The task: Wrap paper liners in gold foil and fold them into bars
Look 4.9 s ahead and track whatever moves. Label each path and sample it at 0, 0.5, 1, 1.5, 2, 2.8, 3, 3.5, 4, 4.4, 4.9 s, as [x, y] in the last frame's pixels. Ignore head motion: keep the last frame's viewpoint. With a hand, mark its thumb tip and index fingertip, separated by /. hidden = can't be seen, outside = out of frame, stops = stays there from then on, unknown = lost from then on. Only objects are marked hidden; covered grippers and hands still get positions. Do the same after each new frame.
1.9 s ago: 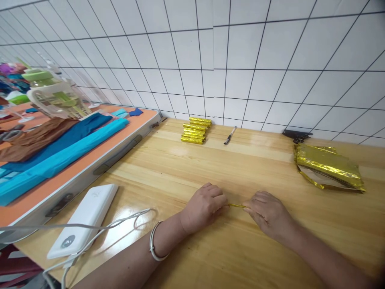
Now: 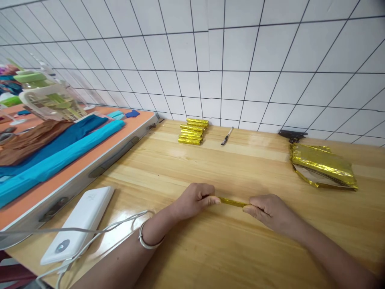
folded gold foil strip: [232, 202] [228, 188] [233, 151] [223, 152] [229, 149] [233, 159] [233, 160] [236, 161] [232, 157] [233, 160] [236, 161]
left hand: [220, 199]/[206, 203] [213, 174]/[214, 185] [228, 135]/[233, 140] [216, 133]/[219, 137] [222, 137]/[224, 140] [222, 162]/[223, 164] [231, 169]/[226, 167] [239, 173]/[233, 163] [236, 172]/[236, 162] [235, 177]/[235, 160] [231, 166]/[233, 159]
right hand: [247, 208]/[260, 218] [245, 204]/[256, 218] [235, 163]/[235, 176] [226, 160]/[226, 170] [238, 158]/[236, 165] [248, 165]/[243, 164] [246, 168]/[243, 169] [250, 167]/[244, 161] [237, 168]/[232, 156] [239, 171]/[234, 158] [250, 174]/[242, 161]

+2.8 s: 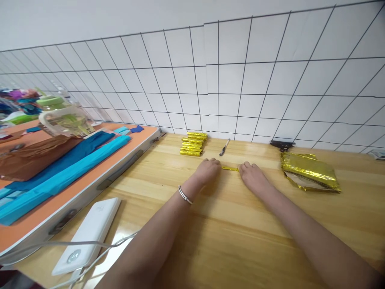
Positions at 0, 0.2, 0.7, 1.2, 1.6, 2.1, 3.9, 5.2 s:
left hand: [221, 172]/[221, 174] [229, 178]/[224, 176] [236, 181]/[230, 173] [233, 180]/[233, 172] [232, 185]/[231, 170] [228, 175]/[230, 168] [224, 175]/[229, 169] [219, 174]/[224, 170]
right hand: [244, 174]/[239, 173] [242, 177]/[239, 178] [245, 175]/[240, 170] [234, 176]/[229, 166] [236, 180]/[231, 168] [245, 182]/[239, 170] [229, 177]/[229, 173] [239, 178]/[238, 176]

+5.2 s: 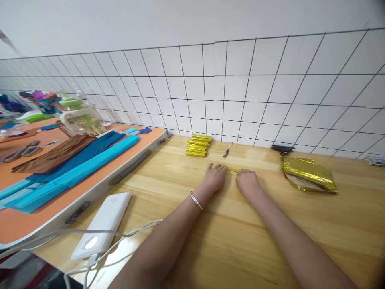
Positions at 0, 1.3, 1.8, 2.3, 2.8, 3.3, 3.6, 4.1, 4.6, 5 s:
folded gold foil strip: [232, 169] [234, 169] [233, 168] [235, 174] [241, 175] [244, 173] [242, 172] [241, 173] stops
left hand: [224, 173]/[229, 169] [219, 169]/[224, 166] [219, 170]/[223, 160] [226, 174]/[230, 173] [231, 176]/[231, 179] [237, 178]/[237, 177] [235, 176]/[236, 175] [235, 179]/[237, 175] stops
right hand: [242, 177]/[241, 175] [248, 178]/[246, 178] [249, 174]/[246, 166] [245, 177]/[242, 174] [248, 173]/[248, 164] [245, 173]/[244, 175] [246, 171]/[243, 179] [246, 172]/[241, 178] [242, 174]/[242, 174] [243, 176]/[243, 171]

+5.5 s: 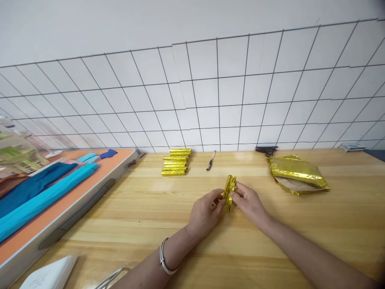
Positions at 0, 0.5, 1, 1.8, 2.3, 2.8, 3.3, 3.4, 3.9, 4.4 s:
folded gold foil strip: [229, 193] [229, 193] [230, 193] [228, 194] [228, 194] [227, 197] [226, 197] [226, 197] [225, 198] [221, 204]
left hand: [222, 202]/[226, 194] [222, 200]/[226, 193] [223, 200]/[226, 193] [223, 201]/[226, 194] [223, 202]/[225, 195] [224, 202]/[223, 196] [226, 202]/[223, 198] [226, 202]/[223, 198] [222, 198]/[222, 197] [218, 191]/[218, 184]
right hand: [230, 193]/[227, 188] [231, 193]/[226, 189] [231, 193]/[226, 189] [229, 195]/[225, 187] [229, 194]/[225, 186] [229, 194]/[229, 181] [227, 195]/[228, 181] [227, 196]/[228, 181] [227, 197]/[227, 183] [224, 203]/[222, 186]

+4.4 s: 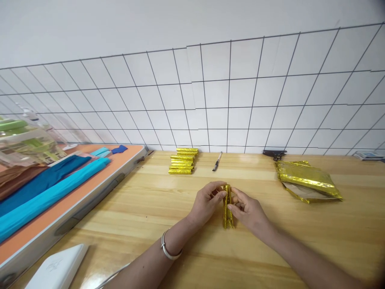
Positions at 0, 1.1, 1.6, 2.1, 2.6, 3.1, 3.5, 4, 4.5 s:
folded gold foil strip: [227, 206] [228, 209] [228, 208] [227, 207] [227, 206] [228, 208] [228, 208] [228, 208] [222, 193]
left hand: [225, 193]/[226, 186] [224, 192]/[224, 189] [224, 191]/[223, 190] [225, 191]/[222, 190] [224, 191]/[223, 189] [225, 193]/[224, 190] [224, 191]/[223, 189] [223, 189]/[221, 191] [210, 180]/[208, 178]

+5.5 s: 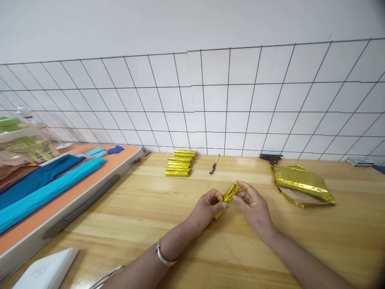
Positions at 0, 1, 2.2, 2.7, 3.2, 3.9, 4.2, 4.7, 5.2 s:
left hand: [229, 204]/[222, 204] [226, 201]/[222, 202] [222, 198]/[219, 200] [222, 198]/[220, 200] [221, 199]/[220, 202] [221, 201]/[222, 204] [221, 202]/[222, 203] [220, 202]/[221, 204] [223, 204]/[222, 206]
right hand: [235, 197]/[238, 182] [237, 193]/[239, 191] [235, 195]/[235, 192] [235, 195]/[234, 192] [235, 196]/[233, 193] [235, 196]/[233, 194] [235, 197]/[233, 195] stops

